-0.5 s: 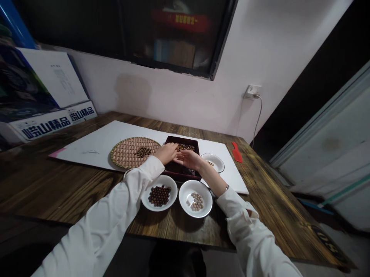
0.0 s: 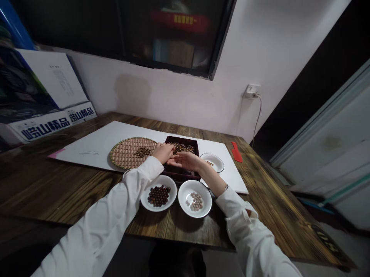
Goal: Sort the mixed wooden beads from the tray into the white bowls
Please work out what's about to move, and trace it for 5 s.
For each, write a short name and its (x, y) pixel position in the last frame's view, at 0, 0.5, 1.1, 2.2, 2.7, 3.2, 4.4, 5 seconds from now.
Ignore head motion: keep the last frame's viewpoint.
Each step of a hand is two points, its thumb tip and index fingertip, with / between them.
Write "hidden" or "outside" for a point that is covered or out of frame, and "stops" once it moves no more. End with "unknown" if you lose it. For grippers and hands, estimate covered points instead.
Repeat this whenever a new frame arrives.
small bunch of dark wooden beads: (177, 162) (178, 164) (177, 166) (173, 171) (170, 174) hidden hidden hidden
right hand: (177, 155)/(168, 157) (176, 156)/(168, 160) (175, 158)/(166, 164) (173, 163)/(167, 171) (174, 164)/(167, 172) (174, 162)/(165, 173) (173, 158)/(165, 165) (184, 148)/(181, 150)

